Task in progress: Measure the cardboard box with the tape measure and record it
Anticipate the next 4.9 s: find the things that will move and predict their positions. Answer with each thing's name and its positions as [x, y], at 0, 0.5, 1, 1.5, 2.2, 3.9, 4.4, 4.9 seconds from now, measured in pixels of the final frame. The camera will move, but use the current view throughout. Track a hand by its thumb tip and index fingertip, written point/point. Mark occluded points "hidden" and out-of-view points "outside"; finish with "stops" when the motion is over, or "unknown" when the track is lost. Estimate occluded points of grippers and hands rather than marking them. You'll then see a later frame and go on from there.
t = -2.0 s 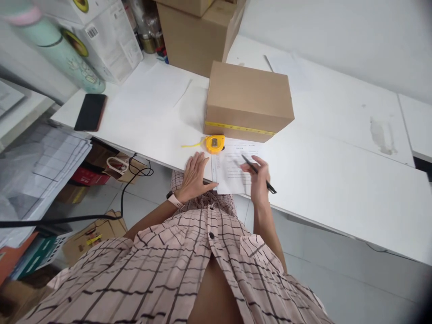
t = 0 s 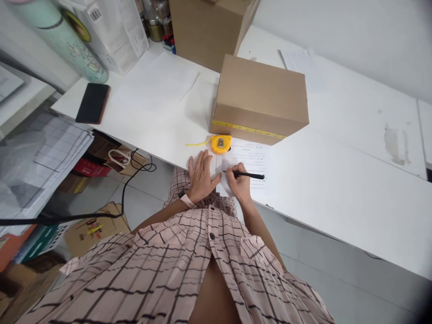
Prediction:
yellow tape measure: [221, 143] [221, 143] [221, 143] [221, 143] [221, 143] [201, 72] [198, 73] [188, 79]
black pen: [244, 174] [245, 174] [245, 174] [246, 174] [263, 174] [255, 174] stops
right hand: [228, 168]/[232, 175] [230, 168]/[233, 174] [230, 168]/[234, 174] [231, 168]/[234, 174] [265, 168]/[260, 162] [298, 97]/[296, 101] [296, 99]/[298, 104] [295, 100]/[296, 103]

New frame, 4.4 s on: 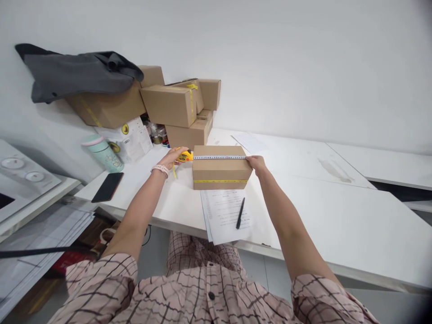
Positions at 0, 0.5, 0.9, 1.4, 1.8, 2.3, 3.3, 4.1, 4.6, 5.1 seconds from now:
yellow tape measure: [185, 157] [180, 160] [192, 170] [227, 182] [230, 181] [217, 185] [227, 190] [231, 202] [227, 209] [220, 231]
small cardboard box with yellow tape stripe: [221, 167] [221, 167] [221, 167] [221, 167] [221, 167] [220, 167] [223, 158] [222, 159] [224, 159] [223, 175]
left hand: [190, 148]/[186, 152] [185, 150]/[184, 158] [198, 167]/[199, 168] [227, 169]/[231, 176] [230, 168]/[233, 175] [221, 176]/[218, 175] [231, 185]/[227, 182] [237, 197]/[232, 193] [232, 210]/[227, 200] [225, 239]/[223, 223]
right hand: [245, 159]/[248, 161] [245, 159]/[246, 160] [247, 141]/[246, 143] [230, 140]/[226, 138] [224, 144]/[223, 146] [243, 139]/[239, 141] [239, 134]/[234, 144] [228, 138]/[233, 144] [233, 135]/[233, 145] [234, 163]/[238, 163]

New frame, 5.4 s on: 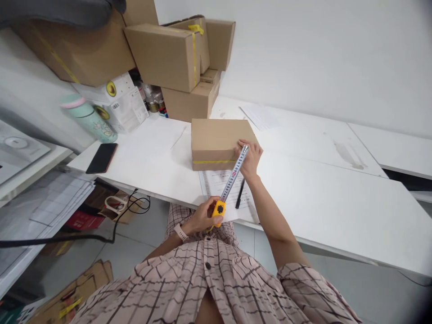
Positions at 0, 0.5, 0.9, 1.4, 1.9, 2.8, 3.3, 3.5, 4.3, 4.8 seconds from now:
yellow tape measure: [219, 212] [220, 211] [220, 208] [219, 129] [229, 131] [260, 131] stops
black pen: [240, 193] [240, 193] [240, 194] [242, 190] [249, 198] [277, 207] [277, 205] [270, 194] [258, 195] [256, 194]
small cardboard box with yellow tape stripe: [223, 144] [264, 146] stops
left hand: [223, 219]/[223, 203] [224, 221]/[221, 197] [225, 215]/[218, 190] [222, 137]/[224, 118] [231, 138]/[235, 125] [250, 206]/[252, 197] [245, 216]/[244, 208] [245, 215]/[244, 207] [236, 213]/[243, 204] [235, 211]/[242, 204]
right hand: [240, 145]/[238, 145] [240, 161]/[237, 173] [237, 183]/[238, 184] [241, 189]/[243, 183] [251, 195]/[249, 189] [279, 210]/[278, 204] [275, 196]/[268, 194] [271, 188]/[260, 183] [244, 188]/[245, 192] [242, 190]/[244, 195]

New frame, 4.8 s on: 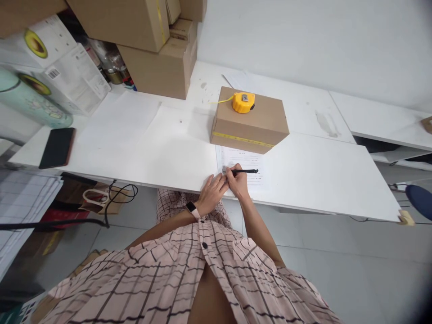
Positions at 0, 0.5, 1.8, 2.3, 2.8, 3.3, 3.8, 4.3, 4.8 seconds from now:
yellow tape measure: [244, 102] [244, 102] [244, 102] [244, 102] [244, 102] [244, 102] [244, 102] [246, 98] [248, 145]
black pen: [242, 171] [241, 170] [243, 170] [243, 170] [243, 170] [256, 172] [251, 169] [250, 169] [256, 171]
left hand: [222, 189]/[229, 182] [221, 190]/[229, 182] [221, 189]/[229, 182] [222, 189]/[229, 182] [222, 189]/[229, 182] [220, 191]/[230, 183] [239, 129]/[243, 104] [251, 113]/[249, 95] [261, 154]/[254, 139]
right hand: [227, 168]/[230, 173] [228, 168]/[231, 173] [229, 168]/[232, 172] [230, 168]/[233, 173] [230, 168]/[233, 172] [245, 164]/[245, 168] [261, 170]/[257, 160] [263, 166]/[261, 160] [272, 146]/[260, 156]

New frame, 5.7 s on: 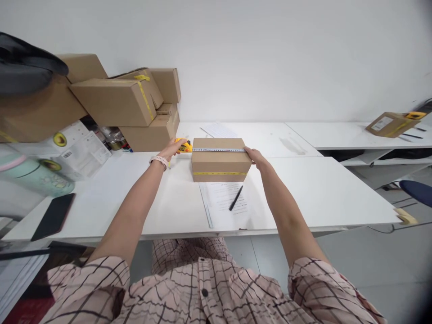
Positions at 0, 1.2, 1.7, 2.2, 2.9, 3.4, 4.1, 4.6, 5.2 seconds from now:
yellow tape measure: [184, 147] [221, 191] [229, 189] [232, 187] [190, 172] [210, 174] [225, 192] [230, 193] [240, 198]
left hand: [186, 140]/[182, 143] [223, 182]/[228, 186] [230, 175]/[232, 181] [235, 172]/[235, 179] [192, 161]/[191, 163] [212, 162]/[214, 165] [228, 175]/[233, 184] [231, 176]/[236, 184] [245, 181]/[246, 189]
right hand: [244, 148]/[246, 153] [222, 130]/[223, 137] [220, 135]/[221, 143] unknown

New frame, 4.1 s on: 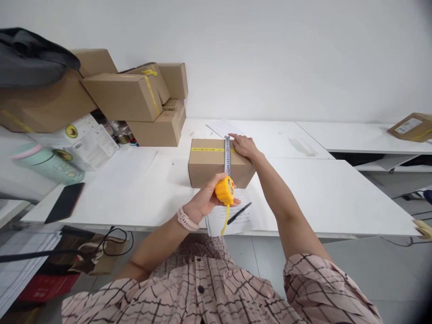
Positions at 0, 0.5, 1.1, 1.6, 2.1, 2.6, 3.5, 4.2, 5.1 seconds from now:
yellow tape measure: [225, 190] [230, 191] [240, 198] [180, 175] [186, 163] [176, 172] [214, 143] [221, 140] [221, 140]
black pen: [239, 213] [239, 213] [239, 213] [239, 213] [239, 213] [239, 213] [234, 207] [240, 197] [209, 198]
small cardboard box with yellow tape stripe: [221, 163] [221, 163] [221, 163] [221, 163] [227, 136] [219, 156] stops
left hand: [228, 172]/[233, 182] [231, 174]/[236, 183] [245, 180]/[246, 188] [183, 167]/[183, 165] [187, 159]/[185, 157] [183, 166]/[178, 165] [220, 151]/[219, 140] [225, 148]/[224, 130] [216, 229]/[217, 216]

